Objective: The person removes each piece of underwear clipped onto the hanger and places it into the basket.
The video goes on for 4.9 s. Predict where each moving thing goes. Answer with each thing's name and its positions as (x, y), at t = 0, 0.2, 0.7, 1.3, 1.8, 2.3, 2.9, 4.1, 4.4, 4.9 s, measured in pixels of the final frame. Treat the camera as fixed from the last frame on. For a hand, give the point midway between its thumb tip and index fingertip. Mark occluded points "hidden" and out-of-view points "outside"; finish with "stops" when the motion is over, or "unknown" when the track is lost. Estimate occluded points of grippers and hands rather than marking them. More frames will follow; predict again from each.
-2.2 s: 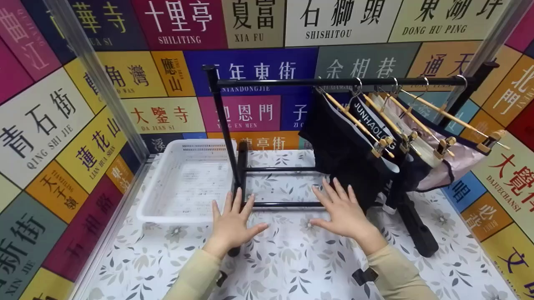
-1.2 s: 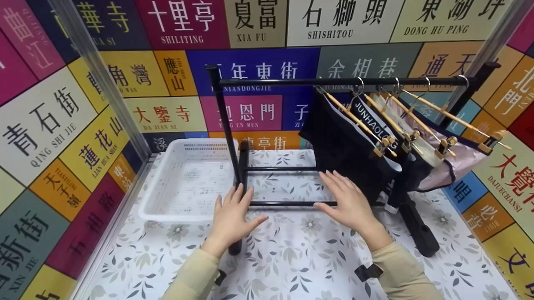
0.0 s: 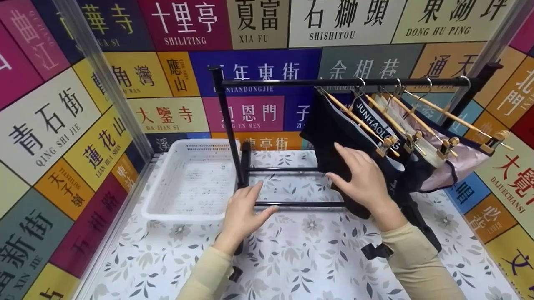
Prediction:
wooden clip hanger: (360, 122) (360, 122) (360, 122) (360, 122) (360, 122) (359, 121) (354, 118) (348, 111) (344, 117) (331, 137)
black underwear with gray trim: (336, 140) (336, 140) (336, 140) (336, 140) (346, 156) (346, 155) (346, 152) (344, 148) (342, 152) (332, 167)
left hand: (275, 189) (277, 188) (286, 187) (299, 186) (305, 188) (308, 184) (308, 178) (294, 150) (286, 146) (271, 144)
right hand: (336, 156) (340, 149) (354, 133) (365, 125) (371, 128) (378, 131) (382, 130) (385, 126) (383, 131) (375, 147)

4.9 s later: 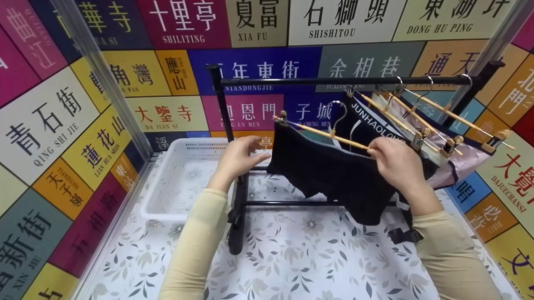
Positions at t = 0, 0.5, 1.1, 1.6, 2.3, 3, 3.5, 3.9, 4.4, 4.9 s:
wooden clip hanger: (331, 136) (317, 154) (309, 164) (304, 172) (296, 183) (293, 190) (292, 194) stops
black underwear with gray trim: (331, 170) (318, 184) (312, 191) (307, 197) (301, 206) (299, 210) (298, 213) stops
left hand: (270, 143) (268, 138) (268, 150) (263, 163) (256, 178) (255, 187) (254, 190) stops
right hand: (375, 146) (360, 160) (352, 166) (345, 171) (335, 179) (330, 185) (328, 189) (327, 191) stops

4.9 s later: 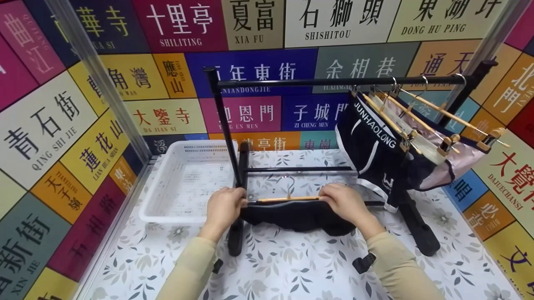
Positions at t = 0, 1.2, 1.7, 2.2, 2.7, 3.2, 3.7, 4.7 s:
left hand: (252, 194) (251, 193) (253, 190) (262, 188) (268, 190) (269, 192) (271, 196) (269, 197)

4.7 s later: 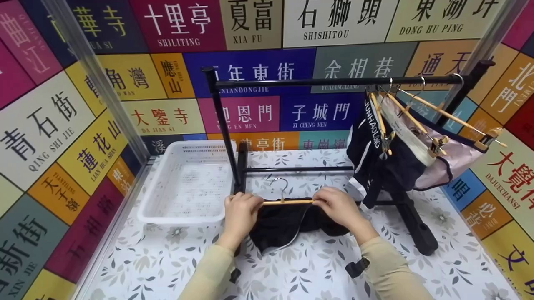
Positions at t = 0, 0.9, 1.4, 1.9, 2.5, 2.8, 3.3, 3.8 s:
right hand: (318, 198) (324, 194) (328, 196) (329, 198) (329, 196) (329, 192) stops

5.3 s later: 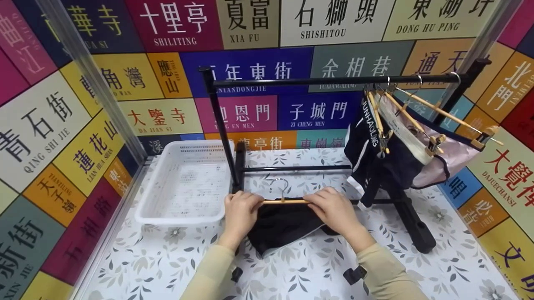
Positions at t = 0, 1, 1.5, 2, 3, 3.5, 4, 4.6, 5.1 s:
wooden clip hanger: (283, 202) (285, 202) (288, 203) (297, 200) (304, 194) stops
left hand: (268, 197) (271, 197) (271, 195) (277, 197) (293, 212) (294, 217) (292, 225) (290, 227) (288, 228)
right hand: (311, 198) (314, 197) (317, 198) (324, 197) (332, 194) stops

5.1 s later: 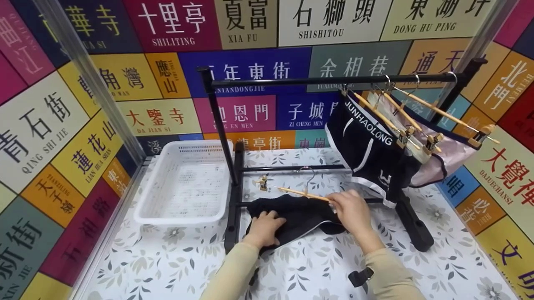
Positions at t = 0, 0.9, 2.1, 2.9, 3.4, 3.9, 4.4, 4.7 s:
wooden clip hanger: (306, 194) (307, 196) (308, 195) (314, 192) stops
black underwear with gray trim: (297, 217) (297, 218) (297, 221) (291, 217) (269, 207) (247, 200) (233, 183) (220, 175)
left hand: (287, 227) (283, 230) (282, 226) (275, 199) (263, 178) (249, 164) (228, 150) (209, 140)
right hand: (332, 195) (333, 196) (335, 196) (341, 194) stops

